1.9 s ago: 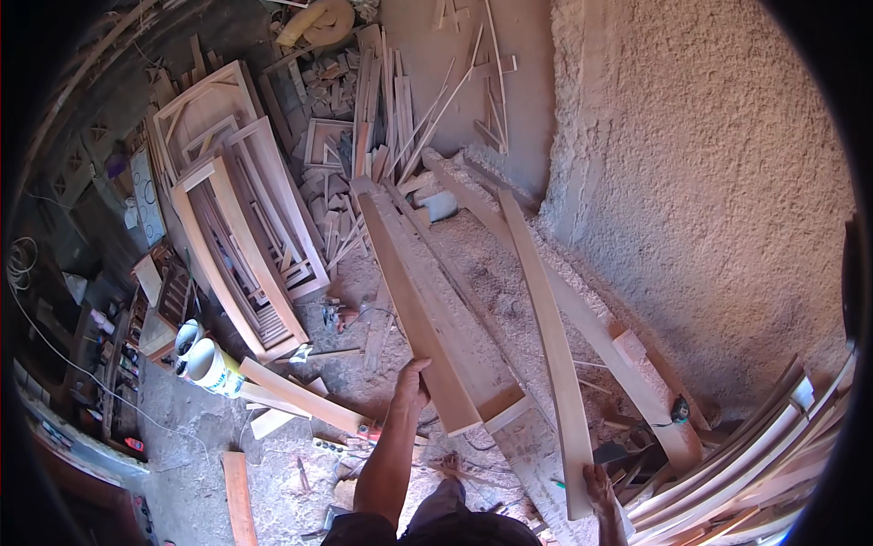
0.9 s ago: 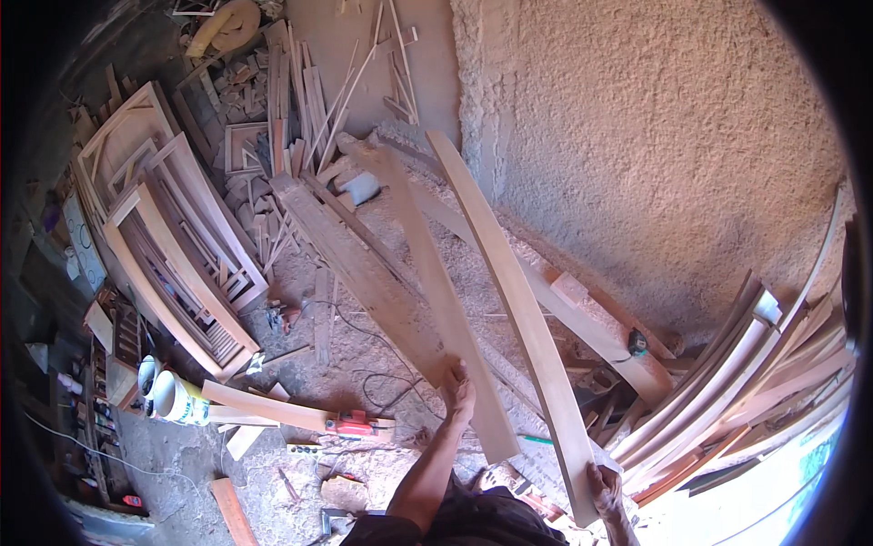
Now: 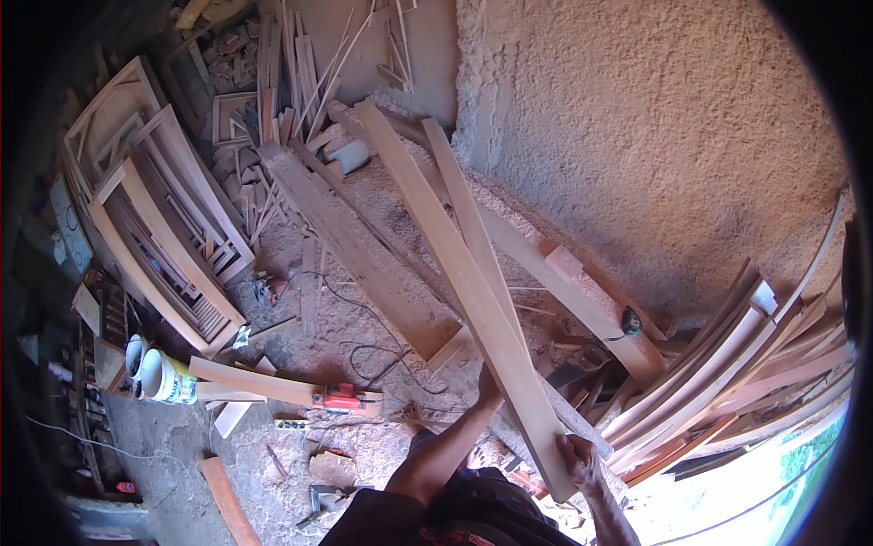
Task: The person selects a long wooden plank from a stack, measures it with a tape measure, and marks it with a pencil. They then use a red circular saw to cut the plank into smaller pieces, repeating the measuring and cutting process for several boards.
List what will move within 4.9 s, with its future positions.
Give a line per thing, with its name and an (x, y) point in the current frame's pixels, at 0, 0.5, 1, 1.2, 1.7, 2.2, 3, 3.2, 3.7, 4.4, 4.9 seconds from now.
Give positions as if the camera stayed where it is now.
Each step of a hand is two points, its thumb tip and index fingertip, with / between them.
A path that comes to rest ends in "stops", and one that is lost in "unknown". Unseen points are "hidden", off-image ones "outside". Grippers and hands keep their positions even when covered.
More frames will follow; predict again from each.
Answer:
long tan wooden plank: (471, 287) (354, 271) (335, 285) (341, 285) (341, 293) (280, 268) (300, 275) (317, 285) (336, 277) (343, 280) (342, 296)
left hand: (509, 361)/(508, 357) (423, 335)/(411, 322) (387, 317)/(371, 311) (402, 312)/(376, 308) (400, 325)/(384, 319) (252, 273)/(306, 238) (284, 266)/(320, 253) (335, 298)/(355, 298) (367, 321)/(382, 322) (349, 327)/(378, 321) (329, 338)/(362, 326)
right hand: (561, 438)/(556, 454) (478, 387)/(478, 408) (436, 371)/(425, 399) (447, 375)/(421, 394) (436, 375)/(427, 384) (356, 270)/(329, 271) (380, 292)/(352, 288) (407, 340)/(389, 336) (439, 377)/(428, 371) (442, 373)/(426, 370) (482, 370)/(481, 347)

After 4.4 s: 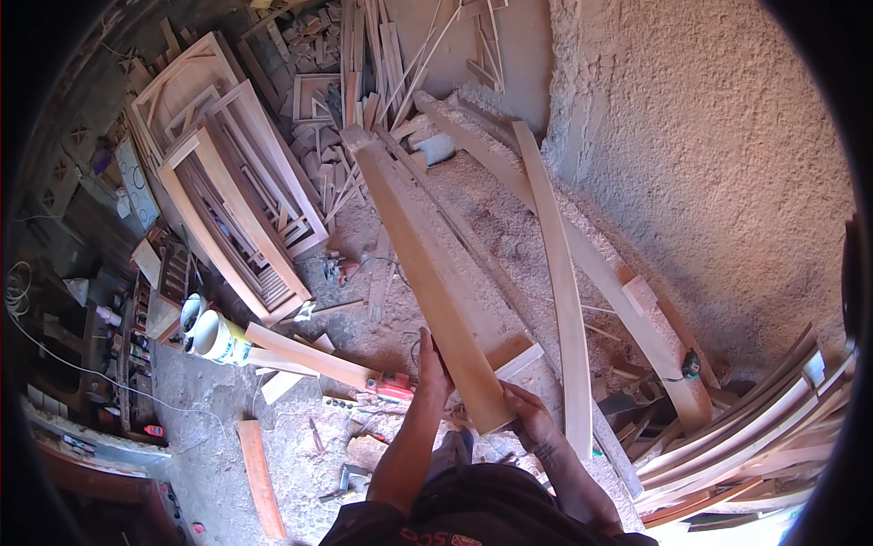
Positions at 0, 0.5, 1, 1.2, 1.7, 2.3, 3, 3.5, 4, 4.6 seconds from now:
long tan wooden plank: (431, 289) (424, 302) (406, 279) (399, 253) (432, 275) (433, 267) (438, 274) (438, 264) (431, 257) (431, 257)
small wooden block: (520, 360) (520, 360) (502, 356) (588, 387) (606, 473) (600, 485) (601, 487) (602, 488) (556, 466) hidden
left hand: (423, 328)/(453, 326) (402, 337)/(438, 329) (353, 279)/(413, 256) (334, 258)/(394, 228) (453, 306)/(448, 290) (483, 320)/(478, 322) (480, 340)/(458, 318) (469, 304)/(449, 297) (447, 451)/(444, 454) (430, 480)/(422, 472)
right hand: (509, 392)/(493, 384) (545, 391)/(548, 368) (523, 374)/(524, 355) (582, 408)/(598, 393) (596, 482)/(613, 472) (591, 502)/(613, 482) (598, 495)/(612, 481) (599, 499)/(615, 484) (551, 461)/(558, 446) (405, 404)/(404, 392)

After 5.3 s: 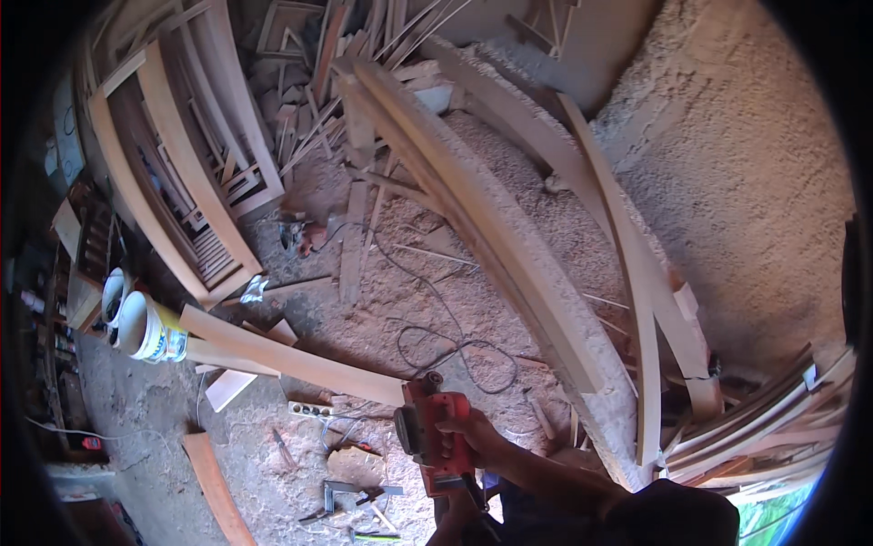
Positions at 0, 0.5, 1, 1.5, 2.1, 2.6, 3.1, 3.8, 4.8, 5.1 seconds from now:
long tan wooden plank: (494, 218) (494, 218) (494, 218) (494, 218) (494, 218) (494, 218) (494, 218) (494, 218) (494, 218) (436, 153)
red electric planer: (439, 434) (640, 378) (624, 404) (620, 394) (583, 336) (595, 341) (583, 318) (587, 320) (439, 118) (400, 81)
left hand: (477, 485)/(455, 470) (358, 436)/(359, 426) (421, 464)/(418, 455) (431, 466)/(433, 460) (431, 449)/(433, 442) (414, 455)/(416, 445) (413, 459)/(415, 451) (419, 427)/(421, 420) (399, 340)/(374, 325) (491, 209)/(453, 195)
right hand: (442, 425)/(438, 417) (638, 418)/(634, 395) (636, 406)/(617, 418) (630, 400)/(612, 405) (584, 342)/(573, 328) (591, 347)/(584, 334) (585, 307)/(567, 314) (589, 318)/(573, 313) (422, 95)/(420, 118) (388, 59)/(389, 79)

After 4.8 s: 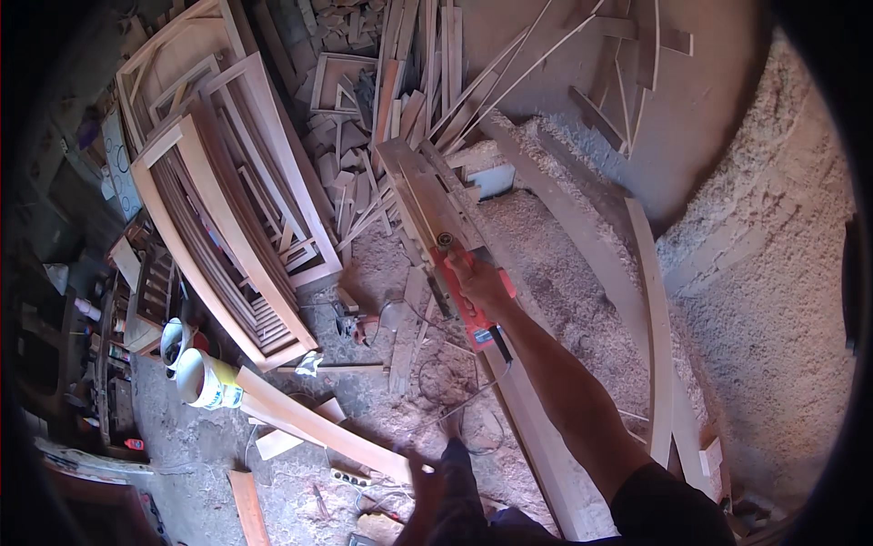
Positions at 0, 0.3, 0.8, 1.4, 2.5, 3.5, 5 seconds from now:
long tan wooden plank: (488, 344) (475, 326) (461, 294) (466, 314) (434, 253) (457, 275) (469, 315)
red electric planer: (468, 287) (430, 221) (400, 163) (419, 210) (460, 285) (401, 176) outside
left hand: (424, 472)/(404, 457) (520, 377)/(486, 352) (519, 379)/(481, 355) (529, 400)/(499, 381) (524, 392)/(500, 362) (521, 378)/(488, 359) outside
right hand: (448, 263)/(450, 277) (414, 193)/(419, 213) (385, 138)/(386, 151) (404, 185)/(412, 200) (454, 272)/(461, 275) (388, 151)/(389, 162) outside

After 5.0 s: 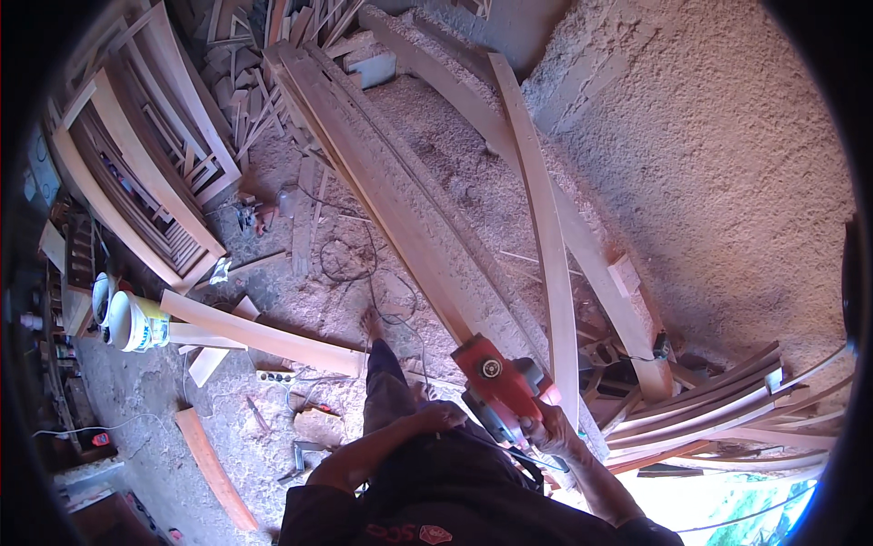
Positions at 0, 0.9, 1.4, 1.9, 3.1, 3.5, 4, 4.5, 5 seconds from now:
long tan wooden plank: (385, 205) (385, 205) (385, 205) (385, 205) (303, 98) (290, 77) (368, 176) (454, 263) (373, 173)
red electric planer: (502, 393) (407, 238) (355, 152) (315, 97) (272, 47) (308, 94) (525, 319) (578, 347) (563, 362)
left hand: (463, 420)/(461, 423) (399, 359)/(400, 347) (370, 301)/(375, 309) (385, 208)/(360, 199) (376, 178)/(343, 159) (390, 237)/(369, 218) (452, 295)/(410, 279) (408, 278)/(451, 250) (260, 182)/(358, 99)
right hand: (523, 417)/(518, 405) (400, 228)/(403, 228) (338, 133)/(355, 158) (302, 77)/(314, 101) (270, 22)/(276, 36) (329, 87)/(329, 101) (551, 321)/(529, 323) (611, 352)/(587, 343) (593, 367)/(569, 367)

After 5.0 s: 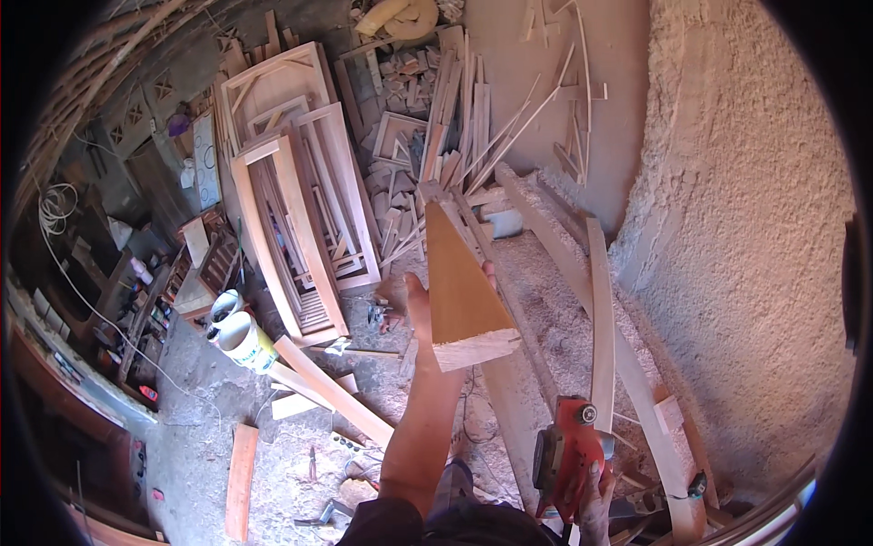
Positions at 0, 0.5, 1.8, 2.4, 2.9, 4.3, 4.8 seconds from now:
long tan wooden plank: (460, 289) (456, 288) (495, 347) (491, 351) (441, 335) hidden hidden
red electric planer: (573, 457) (570, 460) (583, 472) (579, 480) (473, 455) (399, 477) (381, 489)
rough round wood chunk: (359, 491) (359, 491) (359, 491) (359, 491) (359, 491) (350, 497) (318, 488)
left hand: (404, 277)/(459, 250) (400, 276)/(457, 249) (525, 419)/(496, 389) (523, 472)/(492, 447) (466, 508)/(465, 502) (391, 492)/(384, 496) (336, 515)/(346, 517)
right hand: (595, 464)/(580, 466) (593, 462)/(578, 464) (607, 482)/(590, 488) (607, 490)/(590, 494) (476, 475)/(481, 459) (405, 491)/(409, 485) (388, 502)/(390, 496)

